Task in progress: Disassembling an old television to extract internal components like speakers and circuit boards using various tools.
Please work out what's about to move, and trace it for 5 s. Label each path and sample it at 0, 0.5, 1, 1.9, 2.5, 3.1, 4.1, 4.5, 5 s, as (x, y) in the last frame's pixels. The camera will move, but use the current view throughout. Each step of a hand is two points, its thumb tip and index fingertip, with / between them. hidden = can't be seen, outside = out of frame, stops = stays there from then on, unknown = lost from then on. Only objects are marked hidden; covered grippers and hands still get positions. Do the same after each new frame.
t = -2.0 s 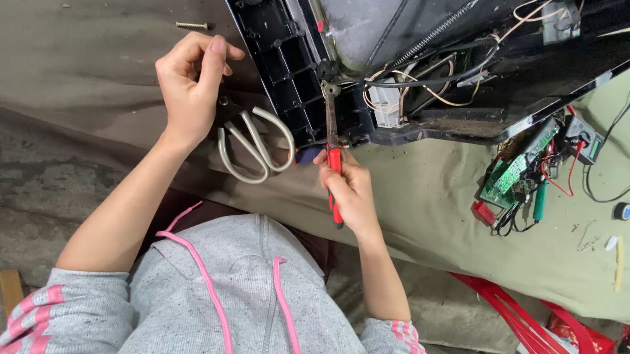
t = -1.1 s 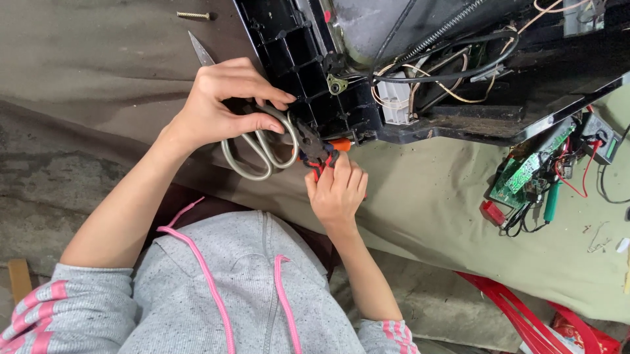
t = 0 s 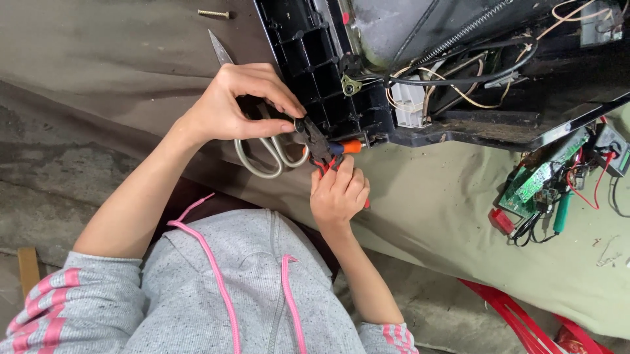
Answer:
red-handled long-nose pliers: (325, 160) (322, 160) (323, 160) (325, 166) (324, 171) stops
small black rubber washer: (299, 124) (293, 124) (293, 126) outside outside outside hidden hidden hidden
long brass screw: (215, 14) (215, 14) (215, 14) (215, 14) (218, 18) hidden outside hidden hidden
left hand: (297, 129)/(298, 115) (293, 137)/(297, 100) (290, 135)/(298, 92) (163, 5)/outside (204, 16)/(201, 14) outside unknown
right hand: (318, 172)/(334, 177) (318, 172)/(331, 176) (321, 173)/(332, 180) (331, 175)/(333, 175) (317, 181)/(331, 180) stops

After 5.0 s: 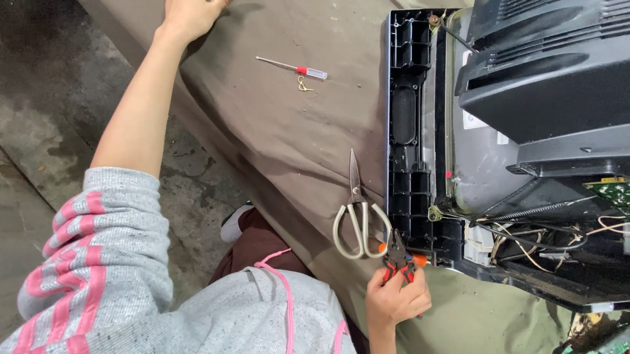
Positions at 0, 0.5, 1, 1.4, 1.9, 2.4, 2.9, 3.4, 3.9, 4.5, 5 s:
red-handled long-nose pliers: (398, 265) (401, 263) (398, 262) (440, 280) (439, 268) (443, 264) (455, 265) (451, 262) (449, 260) (462, 253) (464, 254)
right hand: (397, 268)/(399, 274) (396, 270)/(400, 275) (398, 269)/(401, 277) (420, 294)/(414, 296) (432, 291)/(428, 295) (438, 288)/(430, 293) (448, 286)/(441, 292) (444, 279)/(433, 273) (433, 282)/(437, 290) (456, 268)/(450, 277) (462, 277)/(476, 285)

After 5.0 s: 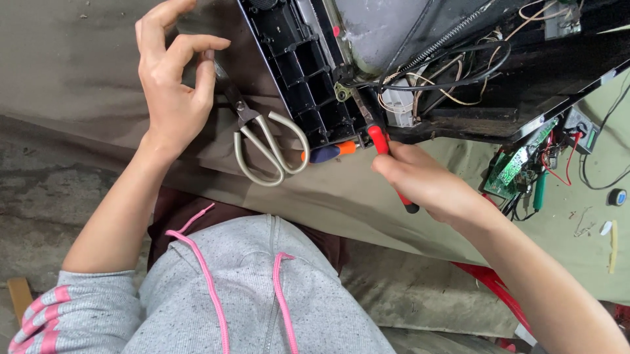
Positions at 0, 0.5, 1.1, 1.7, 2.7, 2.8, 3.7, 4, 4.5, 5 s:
red-handled long-nose pliers: (377, 138) (372, 131) (375, 137) (375, 144) (376, 151) (376, 152) (376, 147) (378, 143) stops
left hand: (199, 51)/(223, 44) (196, 52)/(222, 47) (195, 52)/(219, 49) (200, 53)/(225, 53) (200, 56)/(224, 53) (200, 58)/(226, 54) (205, 57)/(228, 55) (205, 57)/(228, 54) stops
right hand: (382, 165)/(398, 167) (366, 152)/(370, 166) (370, 161)/(387, 177) (374, 164)/(356, 172) (382, 179)/(365, 170) (384, 180)/(366, 169) (389, 171)/(388, 187) (387, 167)/(389, 183) (387, 164)/(377, 173) (386, 161)/(380, 174)

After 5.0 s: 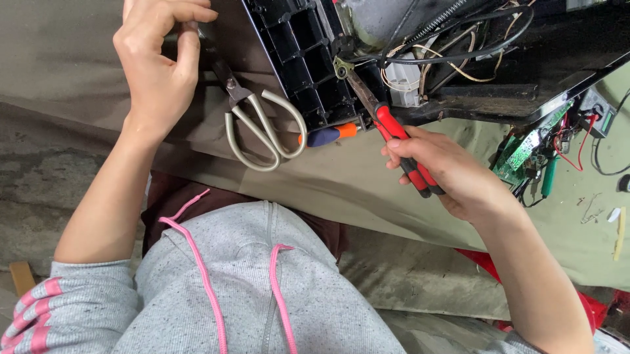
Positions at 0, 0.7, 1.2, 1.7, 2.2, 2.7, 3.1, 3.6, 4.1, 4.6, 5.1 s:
red-handled long-nose pliers: (385, 120) (379, 124) (365, 140) (371, 132) (361, 126) (357, 128) (359, 125) (364, 124) (360, 127) (351, 134) (349, 137)
left hand: (183, 22)/(209, 19) (185, 25)/(209, 22) (192, 23)/(214, 17) (191, 29)/(216, 24) (188, 27)/(212, 21) (186, 25)/(211, 21) (185, 26)/(213, 23) (186, 29)/(212, 25) (187, 30)/(212, 27) (187, 31)/(213, 27) (191, 36)/(216, 29)
right hand: (391, 143)/(383, 158) (386, 140)/(395, 166) (377, 164)/(390, 185) (389, 155)/(395, 181) (379, 148)/(387, 176) (379, 149)/(385, 178) (381, 146)/(386, 174) (394, 142)/(398, 165) (385, 148)/(392, 171) (365, 158)/(373, 185) (356, 162)/(363, 188)

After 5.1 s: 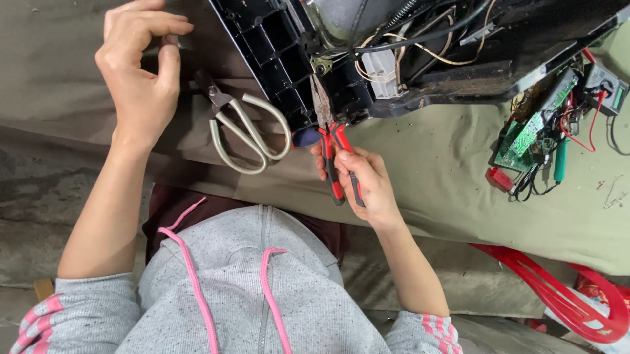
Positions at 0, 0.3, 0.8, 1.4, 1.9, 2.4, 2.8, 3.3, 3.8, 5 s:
red-handled long-nose pliers: (330, 130) (336, 132) (343, 136) (347, 140) (349, 139) (344, 141) (343, 141) (342, 142) (346, 134) (374, 155)
left hand: (163, 44)/(186, 35) (167, 39)/(190, 34) (176, 42)/(199, 33) (181, 43)/(204, 35) (180, 43)/(206, 37) (181, 46)/(204, 38) (182, 47)/(205, 39) (181, 44)/(207, 39) (178, 43)/(200, 35) (457, 19)/outside
right hand: (339, 154)/(348, 180) (342, 153)/(320, 149) (340, 156)/(320, 156) (336, 158)/(317, 157) (334, 161)/(318, 157) (328, 163)/(316, 170) (328, 161)/(316, 166) (327, 162)/(318, 177) (348, 155)/(359, 180) (350, 173)/(351, 184)

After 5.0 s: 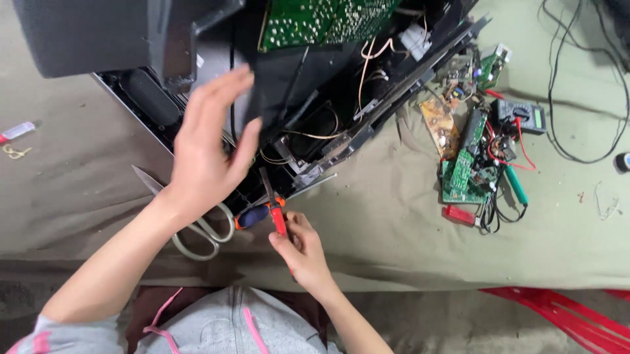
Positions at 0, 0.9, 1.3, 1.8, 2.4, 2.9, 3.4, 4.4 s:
red-handled long-nose pliers: (277, 214) (362, 231) (390, 189) (379, 188) stops
large gray-handled scissors: (177, 205) (177, 205) (175, 205) (164, 205) (31, 220) (16, 144) (29, 153) (29, 153)
blue and orange screwdriver: (266, 209) (266, 209) (266, 209) (266, 209) (245, 209) (256, 215) (263, 213) (263, 213)
left hand: (255, 118)/(249, 81) (235, 204)/(248, 191) (219, 252)/(223, 227) (203, 245)/(217, 227) (46, 257)/(63, 259) (45, 165)/(53, 147) unknown
right hand: (273, 235)/(279, 245) (357, 252)/(355, 253) (377, 203)/(384, 212) (276, 223)/(275, 211) (224, 227)/(224, 219) (225, 231)/(233, 224) (279, 189)/(284, 200) (287, 161)/(286, 168)

